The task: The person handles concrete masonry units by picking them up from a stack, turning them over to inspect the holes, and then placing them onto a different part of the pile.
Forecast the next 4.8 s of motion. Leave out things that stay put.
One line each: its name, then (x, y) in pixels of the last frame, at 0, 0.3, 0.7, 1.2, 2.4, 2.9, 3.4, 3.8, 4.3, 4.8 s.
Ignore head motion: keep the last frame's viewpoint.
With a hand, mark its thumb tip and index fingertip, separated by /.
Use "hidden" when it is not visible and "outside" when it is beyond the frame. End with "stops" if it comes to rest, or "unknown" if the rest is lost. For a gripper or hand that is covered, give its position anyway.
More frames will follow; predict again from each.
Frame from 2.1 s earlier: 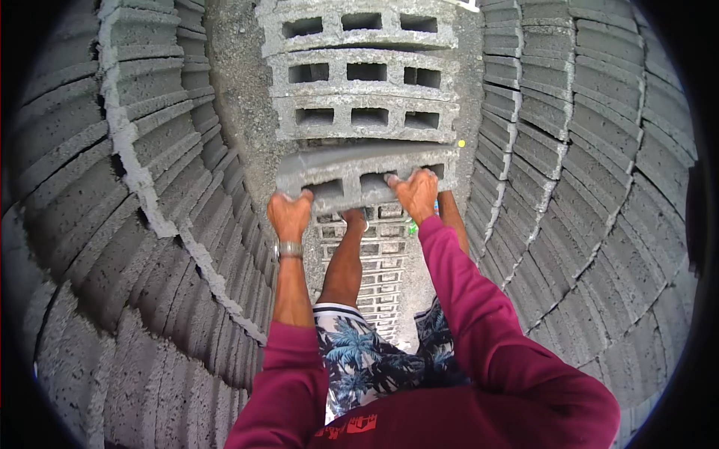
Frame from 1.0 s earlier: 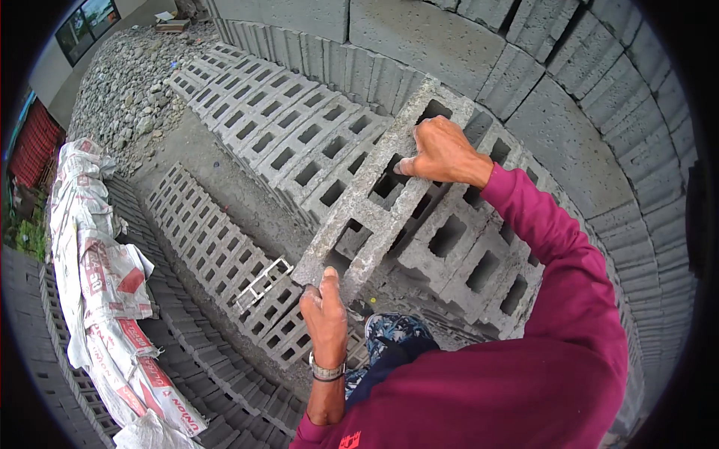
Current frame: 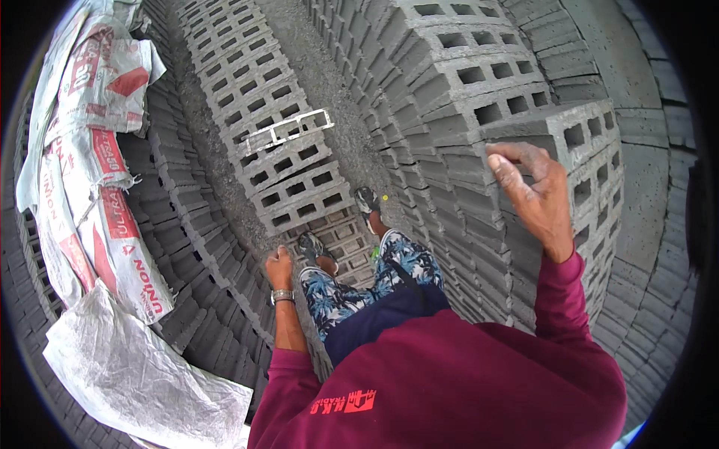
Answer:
three-hole concrete block: (306, 210) (306, 210) (318, 209) (317, 234) (585, 89) (588, 84) stops
three-hole concrete block: (295, 189) (295, 189) (295, 189) (295, 189) (295, 189) (295, 189) (295, 189) (311, 190) (307, 215) (385, 47)
left hand: (282, 245)/(285, 250) (282, 250)/(274, 254) (291, 220)/(284, 228) (289, 266)/(283, 275) (545, 110)/(521, 129) (412, 100)/(408, 106) (272, 218)/(262, 225) (280, 202)/(272, 210) (272, 261)/(268, 269) (291, 144)/(277, 195)
right hand: (495, 163)/(499, 152) (337, 219)/(354, 216) (327, 207)/(345, 207) (339, 235)/(355, 232) (584, 100)/(601, 110) (630, 69)/(634, 74) (330, 191)/(347, 190) (320, 190)/(333, 191) (322, 217)/(342, 214) (414, 40)/(453, 37)

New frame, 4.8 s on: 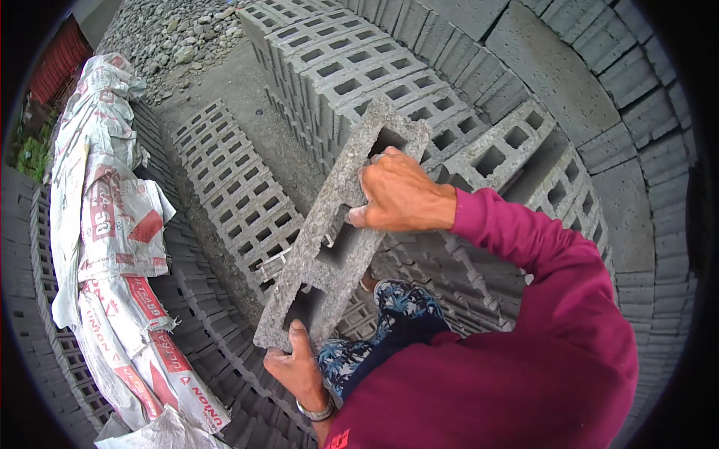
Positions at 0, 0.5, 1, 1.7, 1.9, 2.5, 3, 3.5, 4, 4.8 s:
three-hole concrete block: (339, 230) (454, 129) (479, 144) (487, 140) (473, 143) (493, 124) stops
left hand: (294, 321)/(295, 355) (417, 160)/(401, 195) (451, 171)/(430, 204) (464, 169)/(445, 193) (395, 168)/(397, 184) (251, 325)/(244, 322) (258, 352)/(255, 351) (300, 391)/(295, 390) (324, 411)/(321, 411) (322, 414)/(320, 411)
right hand: (359, 219)/(389, 200) (479, 118)/(503, 117) (496, 138)/(519, 134) (501, 128)/(515, 127) (495, 120)/(507, 116) (512, 251)/(534, 236) (503, 244)/(525, 226) (496, 243)/(520, 219) (496, 246)/(521, 220) (495, 251)/(520, 219)

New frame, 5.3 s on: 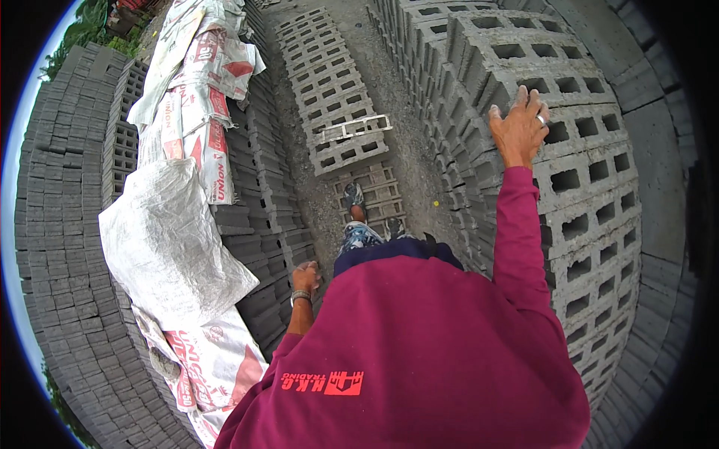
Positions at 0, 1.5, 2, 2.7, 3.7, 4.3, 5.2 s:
left hand: (314, 263)/(314, 263) (315, 255)/(316, 258) (309, 251)/(310, 251) (313, 258)/(314, 259) (313, 256)/(314, 256) (315, 257)/(316, 258) (304, 245)/(306, 247)

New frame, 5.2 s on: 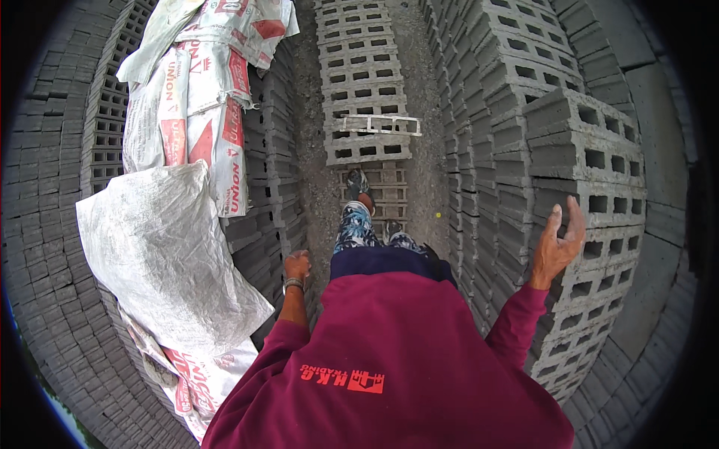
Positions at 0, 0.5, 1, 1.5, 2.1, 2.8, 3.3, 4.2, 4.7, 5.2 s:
three-hole concrete block: (367, 150) (367, 150) (367, 150) (367, 150) (364, 156) (364, 163) (364, 160) (365, 168) (362, 169) (357, 168)
white ladder-shaped metal frame: (380, 125) (380, 125) (380, 125) (379, 108) (370, 96) (364, 113) (437, 106) (414, 134) (417, 132) (436, 126)
left hand: (306, 252)/(307, 253) (345, 178)/(344, 180) (384, 159)/(379, 157) (409, 152)/(395, 151) (411, 151)/(403, 156) (412, 162)/(404, 164) (410, 161)/(399, 166) (394, 169)/(383, 175) (394, 172)/(383, 177) (400, 173)/(388, 178)
right hand: (554, 206)/(568, 196) (403, 160)/(407, 160) (384, 139)/(391, 131) (388, 114)/(399, 116) (369, 99)/(373, 112) (373, 126)/(378, 135) (429, 129)/(427, 139) (411, 143)/(409, 154) (411, 139)/(409, 150) (428, 135)/(424, 143)

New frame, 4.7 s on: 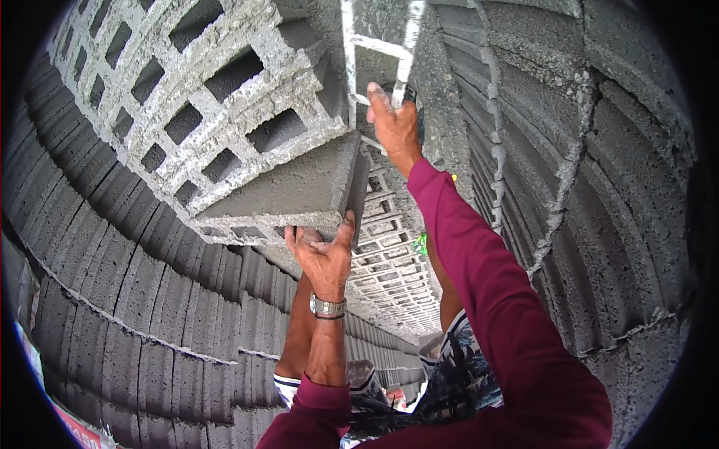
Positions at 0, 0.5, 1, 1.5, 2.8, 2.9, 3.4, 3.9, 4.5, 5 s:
three-hole concrete block: (227, 163) (227, 163) (228, 163) (244, 174) (226, 172) stops
three-hole concrete block: (185, 121) (185, 121) (185, 121) (185, 121) (184, 121) (186, 122) (192, 130) (196, 118) (200, 111) (204, 110)
white ladder-shaped metal frame: (380, 54) (439, 30) (449, 1) outside outside outside hidden hidden (19, 169) (26, 201)
left hand: (351, 213)/(330, 242) (368, 196)/(345, 216) (340, 103)/(301, 121) (318, 165)/(296, 203) (302, 45)/(262, 66) (307, 38)/(279, 65) (314, 51)/(291, 74) (318, 38)/(302, 52) (321, 34)/(296, 44) (316, 37)/(305, 45)
right hand: (369, 85)/(370, 113) (416, 60)/(411, 86) (421, 44)/(419, 72) (393, 10)/(389, 42) (421, 11)/(417, 51) (415, 7)/(410, 46) outside (49, 106)/(80, 102) unknown

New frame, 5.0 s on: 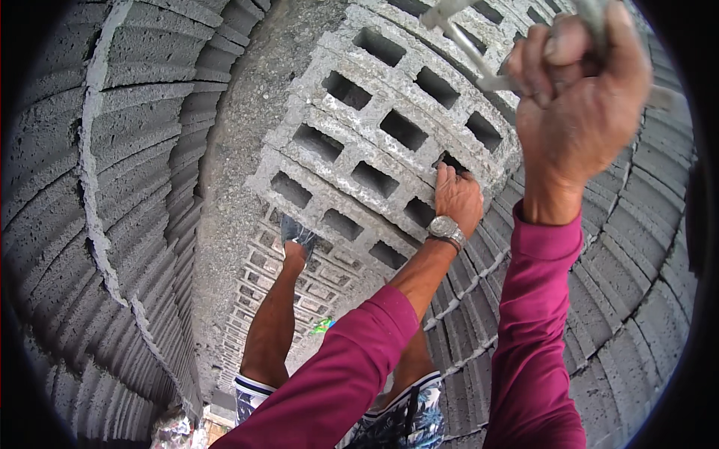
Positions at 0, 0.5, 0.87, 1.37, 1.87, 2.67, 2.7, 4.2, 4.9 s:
three-hole concrete block: (403, 129) (403, 133) (388, 130) (395, 140) stops
three-hole concrete block: (437, 86) (437, 86) (437, 86) (437, 86) (437, 86) (424, 89) (424, 92) (416, 91) (433, 91)
white ladder-shaped metal frame: (528, 39) (495, 39) (585, 212) (548, 206) (538, 182) (554, 190) (556, 188) (561, 199) (589, 148)
left hand: (479, 190)/(466, 182) (481, 197)/(467, 181) (467, 195)/(451, 185) (455, 192)/(435, 197) (458, 194)/(437, 196) (490, 150)/(467, 146) (490, 151)/(467, 148) (493, 167)/(477, 143) (517, 119)/(495, 109)
right hand: (591, 21)/(537, 38) (475, 64)/(455, 91) (560, 211)/(537, 217) (553, 207)/(531, 205) (525, 191)/(504, 195) (551, 188)/(530, 190) (554, 187)/(533, 189) (538, 212)/(518, 223) (570, 160)/(554, 175)

